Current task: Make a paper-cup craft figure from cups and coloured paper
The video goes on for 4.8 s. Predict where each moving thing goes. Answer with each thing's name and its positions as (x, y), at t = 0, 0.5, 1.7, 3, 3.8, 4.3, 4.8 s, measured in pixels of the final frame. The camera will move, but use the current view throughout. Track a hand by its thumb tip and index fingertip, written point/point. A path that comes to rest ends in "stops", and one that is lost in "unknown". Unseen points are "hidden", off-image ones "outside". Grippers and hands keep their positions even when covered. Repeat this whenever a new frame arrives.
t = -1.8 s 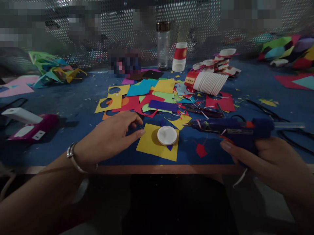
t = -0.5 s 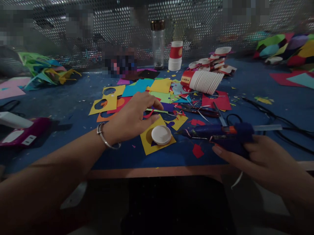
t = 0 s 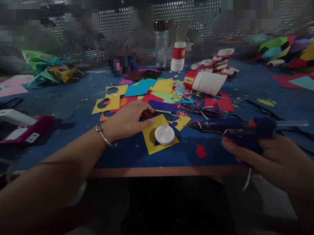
blue hot glue gun: (243, 129) (225, 137) (220, 132) (265, 79) (240, 81) (240, 87) (239, 92)
yellow paper with white cup base attached: (162, 134) (162, 135) (163, 134) (162, 134) (162, 134) (162, 134) (162, 126)
left hand: (155, 120)/(152, 115) (167, 125)/(155, 115) (173, 148)/(173, 126) (150, 106)/(149, 105) (150, 110)/(146, 113) (156, 127)/(148, 122) (157, 115)/(150, 113)
right hand: (227, 145)/(240, 169) (227, 151)/(227, 171) (223, 146)/(214, 155) (247, 85)/(259, 98) (229, 80)/(232, 88) unknown

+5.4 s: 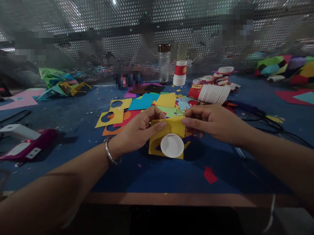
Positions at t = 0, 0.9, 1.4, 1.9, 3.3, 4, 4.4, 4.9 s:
yellow paper with white cup base attached: (169, 139) (180, 127) (172, 120) (162, 112) (185, 102) (172, 103) stops
small dark-handled scissors: hidden hidden (206, 126) (199, 124) (209, 103) (198, 110) stops
left hand: (168, 123)/(163, 122) (185, 140)/(181, 124) (175, 132)/(171, 122) (166, 123)/(161, 117) (187, 113)/(181, 106) (177, 112)/(171, 109) (181, 115)/(174, 111) (184, 111)/(170, 111)
right hand: (177, 121)/(186, 127) (189, 107)/(198, 116) (192, 119)/(201, 123) (202, 130)/(208, 132) (208, 104)/(213, 106) (198, 113)/(192, 107) (197, 116)/(191, 110) (199, 114)/(193, 109)

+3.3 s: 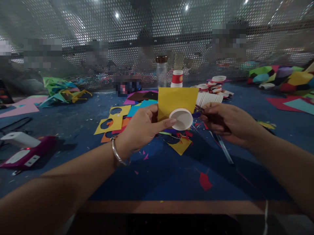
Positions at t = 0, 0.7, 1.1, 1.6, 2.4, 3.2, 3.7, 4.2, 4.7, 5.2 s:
yellow paper with white cup base attached: (179, 112) (167, 112) (169, 113) (168, 112) (167, 113) (173, 116) (174, 117) stops
small dark-handled scissors: (202, 111) (192, 118) (191, 119) (193, 118) (192, 118) (194, 119) (194, 120) stops
left hand: (180, 122)/(175, 115) (171, 120)/(167, 117) (175, 123)/(169, 119) (177, 120)/(165, 120) (175, 121)/(165, 120) (182, 125)/(174, 120) (182, 126)/(177, 121) (180, 125)/(172, 120) (179, 127)/(174, 120) (178, 125)/(173, 117)
right hand: (201, 112)/(206, 115) (190, 121)/(186, 116) (190, 125)/(185, 118) (191, 123)/(187, 117) (190, 124)/(186, 117) (191, 125)/(185, 119) (193, 127)/(187, 121) (193, 127)/(186, 120) (194, 125)/(188, 121) (194, 125)/(188, 122)

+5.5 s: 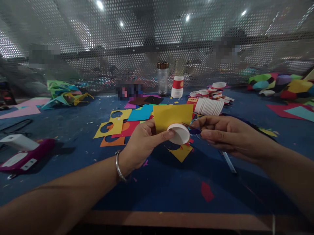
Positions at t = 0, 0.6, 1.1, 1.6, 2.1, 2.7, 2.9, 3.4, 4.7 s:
left hand: (180, 132)/(176, 123) (179, 129)/(174, 122) (179, 132)/(173, 125) (180, 133)/(175, 127) (182, 137)/(177, 129) (181, 138)/(177, 130) (182, 138)/(177, 130) (182, 134)/(175, 128) (182, 134)/(173, 131)
right hand: (197, 132)/(190, 129) (197, 132)/(191, 130) (195, 132)/(190, 130) (194, 133)/(190, 130) (195, 136)/(193, 134) (193, 142)/(189, 136) (194, 138)/(191, 137) (192, 136)/(189, 134) (190, 139)/(189, 136)

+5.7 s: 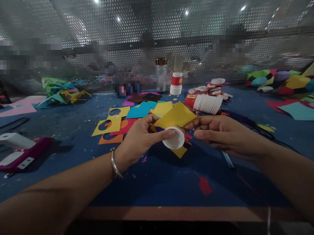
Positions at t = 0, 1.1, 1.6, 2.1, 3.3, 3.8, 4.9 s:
left hand: (179, 134)/(168, 124) (179, 136)/(170, 127) (182, 140)/(174, 130) (180, 145)/(174, 131) (179, 139)/(163, 134) (178, 140)/(163, 135) (178, 146)/(168, 138)

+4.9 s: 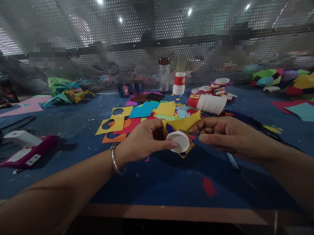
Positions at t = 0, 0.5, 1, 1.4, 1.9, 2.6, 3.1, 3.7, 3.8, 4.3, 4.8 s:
left hand: (181, 146)/(171, 138) (180, 140)/(172, 133) (177, 134)/(172, 134) (178, 133)/(175, 132) (178, 133)/(174, 135) (178, 135)/(174, 138) (177, 134)/(173, 138) (176, 134)/(171, 139) (175, 132)/(172, 134) (175, 135)/(167, 129) (174, 137)/(175, 126)
right hand: (194, 138)/(190, 138) (195, 133)/(191, 130) (196, 132)/(191, 130) (195, 131)/(190, 129) (195, 131)/(189, 130) (196, 133)/(192, 131) (196, 132)/(190, 132) (196, 134)/(190, 133) (196, 132)/(191, 130) (196, 134)/(189, 129) (197, 140)/(189, 133)

